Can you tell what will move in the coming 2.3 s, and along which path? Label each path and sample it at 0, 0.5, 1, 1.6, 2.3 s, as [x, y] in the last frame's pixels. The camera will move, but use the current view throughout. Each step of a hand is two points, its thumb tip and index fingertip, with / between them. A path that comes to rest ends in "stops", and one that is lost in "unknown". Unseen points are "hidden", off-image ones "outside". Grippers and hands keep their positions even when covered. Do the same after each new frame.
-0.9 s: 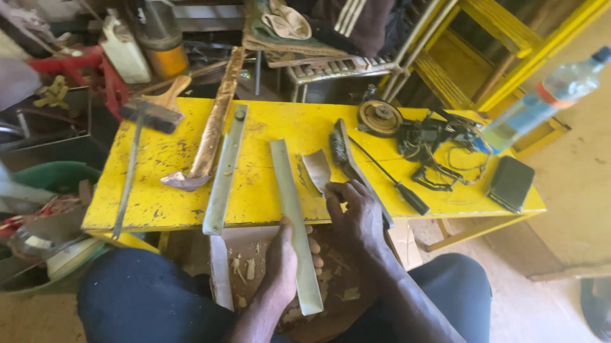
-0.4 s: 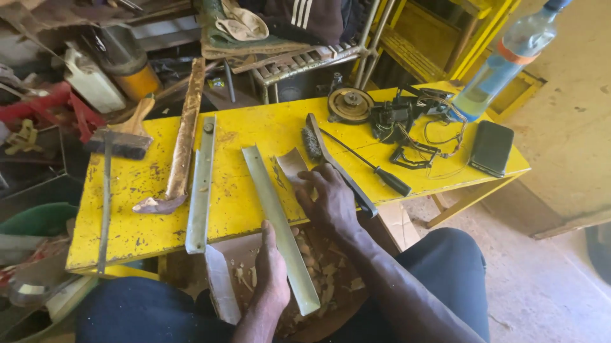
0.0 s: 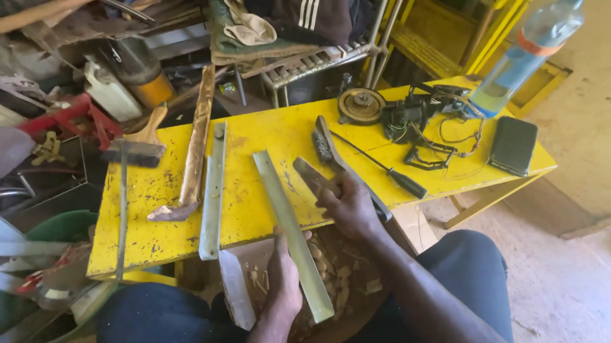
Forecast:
grey-green metal angle bar: [292, 235] [293, 233] [295, 234] [295, 232] [305, 238]
curled piece of sandpaper: [314, 178] [301, 209] [288, 207] [309, 214] [282, 183]
left hand: [275, 226]/[312, 233] [280, 229]/[315, 239] [282, 228]/[316, 235] [280, 227]/[318, 237] [289, 231]/[324, 249]
right hand: [320, 189]/[329, 193] [309, 212]/[307, 202] [283, 207]/[300, 210] [309, 215]/[307, 204] [284, 181]/[288, 189]

